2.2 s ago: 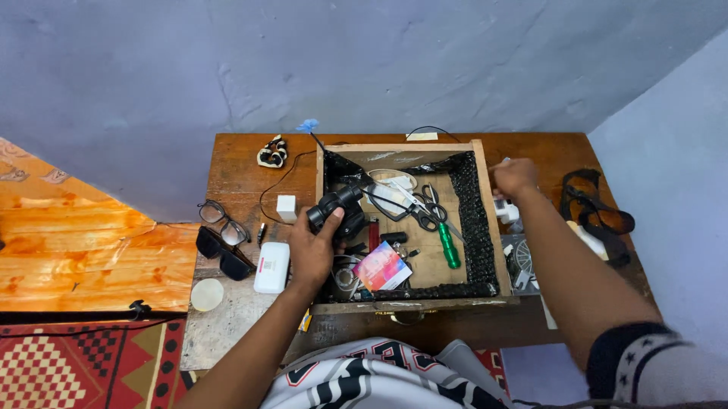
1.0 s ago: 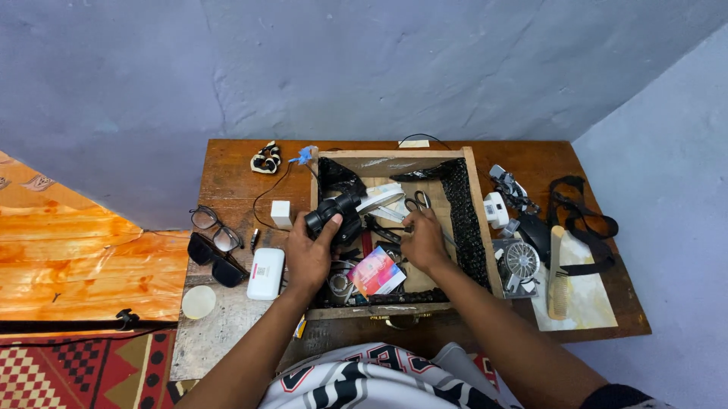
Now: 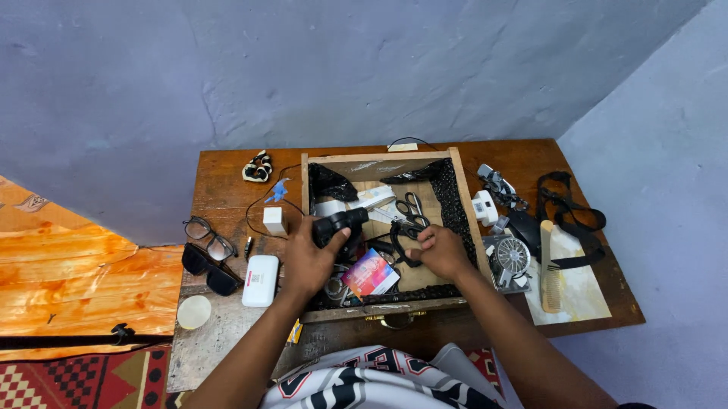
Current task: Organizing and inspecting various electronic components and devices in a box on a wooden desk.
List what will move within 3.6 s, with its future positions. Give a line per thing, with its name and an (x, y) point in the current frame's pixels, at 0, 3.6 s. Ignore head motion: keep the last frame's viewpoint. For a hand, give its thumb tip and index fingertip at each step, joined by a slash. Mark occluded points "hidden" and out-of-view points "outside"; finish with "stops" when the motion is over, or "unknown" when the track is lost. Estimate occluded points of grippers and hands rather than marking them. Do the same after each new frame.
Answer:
black cylindrical device with mount: (340, 226) (351, 268)

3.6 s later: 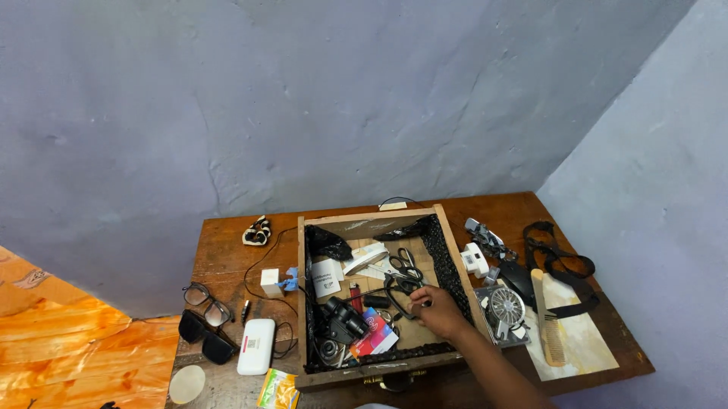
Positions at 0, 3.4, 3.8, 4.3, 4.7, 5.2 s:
right hand: (410, 308)/(411, 300) (415, 283)/(426, 269) (414, 274)/(427, 254) (417, 268)/(429, 250) (411, 270)/(422, 253) (410, 271)/(420, 257)

